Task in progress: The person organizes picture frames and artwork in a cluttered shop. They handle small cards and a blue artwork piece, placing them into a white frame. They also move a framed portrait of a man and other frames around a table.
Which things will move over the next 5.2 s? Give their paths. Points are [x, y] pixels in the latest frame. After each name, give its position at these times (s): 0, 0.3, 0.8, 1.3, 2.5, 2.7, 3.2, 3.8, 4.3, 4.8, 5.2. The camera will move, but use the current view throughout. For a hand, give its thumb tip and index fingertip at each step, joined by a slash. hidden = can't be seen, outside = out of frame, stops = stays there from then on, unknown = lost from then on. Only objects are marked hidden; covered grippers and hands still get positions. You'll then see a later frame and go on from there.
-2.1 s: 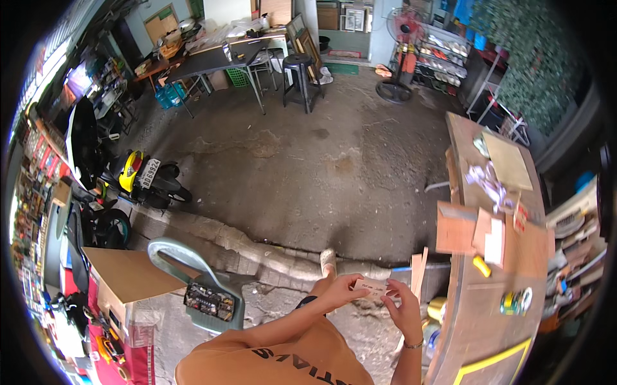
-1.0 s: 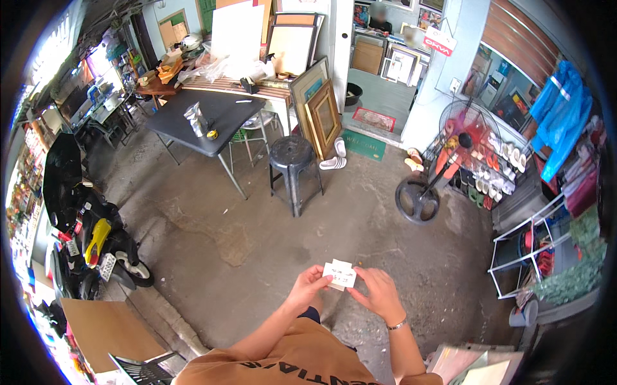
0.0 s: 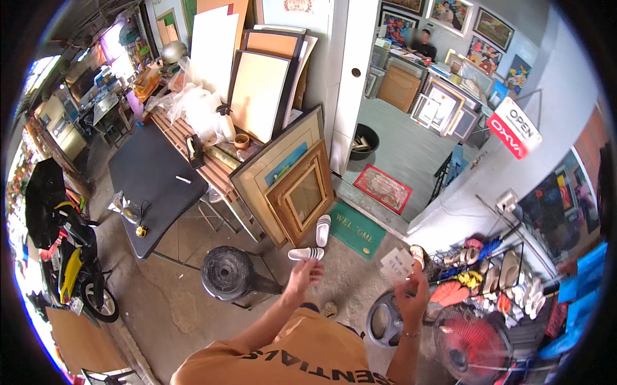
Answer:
white card with black handwriting: [397, 265] [408, 177] [411, 122] [382, 82] [362, 66] [360, 67] [364, 71] [364, 72] [352, 48] [321, 7] [320, 6]
note card with yellow stripe: hidden hidden hidden hidden [312, 7] [311, 11] [313, 14] [316, 17] [320, 133] [340, 103] [340, 75]
note card with red handwriting: hidden hidden [322, 8] [320, 6] [314, 11] [316, 16] [314, 19] [324, 21] [328, 132] [336, 105] [339, 52]
left hand: [311, 258]/[317, 261] [312, 154]/[310, 155] [331, 15]/[312, 18] [328, 11]/[311, 10] [316, 16]/[311, 14] [314, 19]/[312, 19] [317, 22]/[314, 22] [317, 26]/[315, 27] [316, 135]/[318, 132] [325, 94]/[328, 96] [335, 35]/[322, 28]
right hand: [396, 284]/[414, 269] [411, 194]/[422, 177] [412, 133]/[420, 122] [387, 88]/[389, 79] [369, 71]/[369, 63] [367, 72]/[367, 64] [371, 79]/[371, 69] [368, 79]/[372, 69] [359, 56]/[361, 44] [327, 11]/[328, 2] [327, 11]/[327, 2]

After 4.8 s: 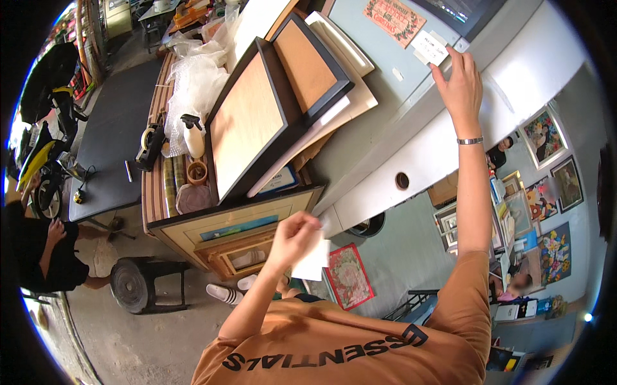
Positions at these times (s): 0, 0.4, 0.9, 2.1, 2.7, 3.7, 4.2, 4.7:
note card with yellow stripe: [323, 254] [362, 204] [405, 142] [403, 139] [400, 139] [338, 177] [291, 206] [281, 225]
note card with red handwriting: [308, 262] [395, 166] [417, 129] [418, 127] [416, 127] [350, 144] [271, 158] [260, 172]
left hand: [314, 220]/[318, 224] [414, 122]/[403, 88] [424, 92]/[415, 54] [423, 88]/[419, 57] [423, 89]/[419, 60] [330, 107]/[345, 128] [290, 115]/[294, 147] [282, 133]/[285, 165]
right hand: [435, 64]/[448, 49] [436, 64]/[446, 48] [435, 63]/[445, 49] [435, 63]/[446, 52] [431, 66]/[437, 49] [434, 56]/[441, 39] [432, 54]/[439, 35] [428, 51]/[436, 32]

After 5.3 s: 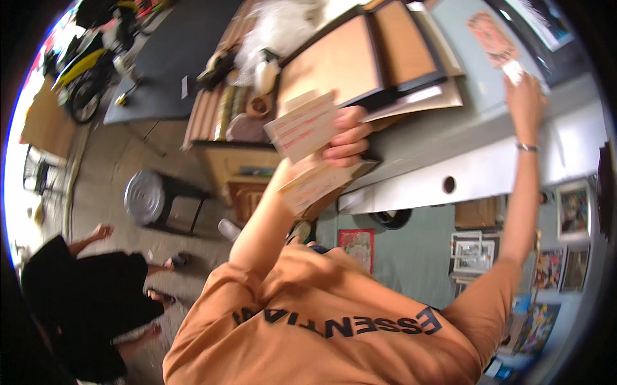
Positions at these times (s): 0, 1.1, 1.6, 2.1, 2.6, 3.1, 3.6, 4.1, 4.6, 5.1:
note card with yellow stripe: [316, 185] [337, 210] [314, 231] [387, 193] [386, 180] [356, 169] [490, 85] stops
note card with red handwriting: [304, 127] [318, 169] [283, 196] [323, 222] [355, 223] [344, 220] [310, 217] [291, 222] [290, 222] [287, 226]
left hand: [335, 94]/[334, 127] [331, 110]/[334, 157] [273, 136]/[287, 180] [338, 180]/[333, 189] [368, 186]/[361, 192] [350, 181]/[348, 181] [321, 180]/[325, 185] [293, 193]/[296, 200] [290, 192]/[293, 198] [287, 199]/[288, 205]
right hand: [509, 76]/[522, 77] [348, 193]/[337, 182] [325, 215]/[326, 214] [394, 189]/[392, 187] [397, 170]/[386, 160] [366, 158]/[368, 158] [501, 82]/[502, 85] [504, 79]/[504, 79] [504, 80]/[504, 79] [502, 84]/[503, 81]

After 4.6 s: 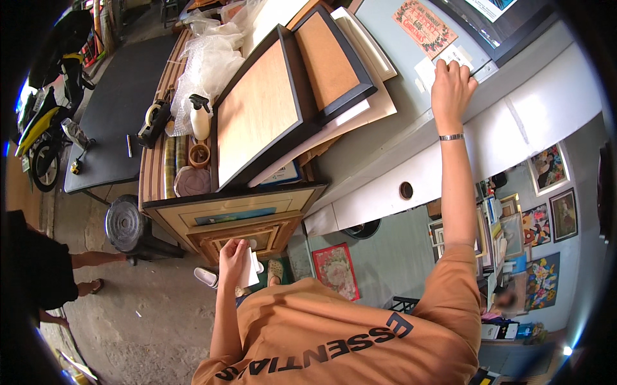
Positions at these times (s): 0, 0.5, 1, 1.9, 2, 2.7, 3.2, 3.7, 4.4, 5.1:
note card with red handwriting: [251, 269] [249, 273] [254, 273] [254, 271] [248, 279] [255, 281] [410, 139] [417, 106] [414, 132] [410, 129]
small strip of masking tape: hidden hidden hidden hidden hidden hidden [457, 120] [466, 154] [462, 150] [455, 146]
left hand: [244, 240]/[248, 245] [242, 246]/[246, 252] [247, 246]/[251, 251] [242, 249]/[245, 252] [236, 255]/[240, 260] [249, 252]/[252, 257] [425, 98]/[412, 85] [431, 78]/[415, 65] [428, 99]/[426, 79] [427, 101]/[432, 79]
right hand: [442, 71]/[442, 70] [440, 76]/[441, 73] [438, 83]/[442, 70] [427, 95]/[427, 88] [422, 92]/[423, 89] [413, 118]/[416, 106] [455, 144]/[459, 131] [464, 178]/[468, 164] [463, 176]/[466, 160] [456, 171]/[459, 156]

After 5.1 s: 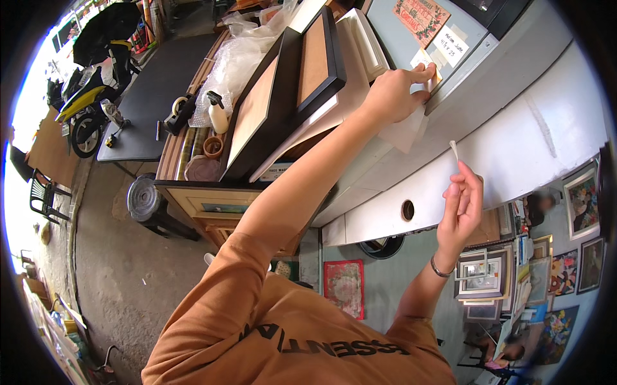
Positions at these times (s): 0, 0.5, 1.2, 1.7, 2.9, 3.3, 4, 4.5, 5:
note card with red handwriting: [405, 130] [377, 184] [417, 153] [419, 149] [415, 147] [421, 149] [429, 142] [415, 151] [359, 235]
small strip of masking tape: [454, 150] [412, 78] [417, 76] [417, 78] hidden hidden hidden hidden hidden
left hand: [426, 96]/[432, 70] [399, 144]/[392, 110] [429, 120]/[415, 76] [427, 112]/[419, 75] [428, 107]/[420, 76] [421, 104]/[423, 80] [422, 97]/[420, 75] [417, 109]/[416, 88] [365, 189]/[370, 184]
right hand: [454, 183]/[459, 164] [421, 106]/[414, 87] [419, 91]/[423, 81] [415, 89]/[421, 80] [406, 76]/[416, 80] [423, 117]/[427, 106] [440, 157]/[440, 138] [454, 188]/[453, 170] [367, 232]/[368, 229]

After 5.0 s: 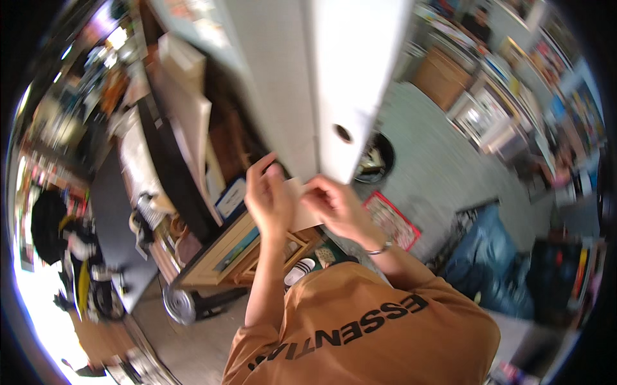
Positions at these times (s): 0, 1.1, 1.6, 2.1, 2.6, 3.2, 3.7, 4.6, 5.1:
note card with red handwriting: [303, 205] hidden [350, 273] [392, 238] [473, 155] [490, 135] [475, 94] [477, 90] [473, 88]
empty white picture frame: [469, 116] [469, 116] [469, 116] [469, 116] [469, 116] [469, 116] [469, 116] [466, 112] [474, 82]
left hand: [269, 167]/[274, 157] [321, 286]/[322, 279] [353, 276]/[351, 272] [398, 241]/[395, 229] [470, 160]/[467, 147] [491, 130]/[490, 132] [476, 92]/[474, 93] [478, 92]/[476, 93] [475, 87]/[470, 90]
right hand: [307, 197]/[309, 192] [333, 298]/[319, 287] [368, 290]/[363, 274] [396, 254]/[404, 234] [475, 163]/[478, 157] [496, 141]/[495, 143] [497, 119]/[496, 122] [470, 121]/[469, 121] [479, 91]/[478, 93]

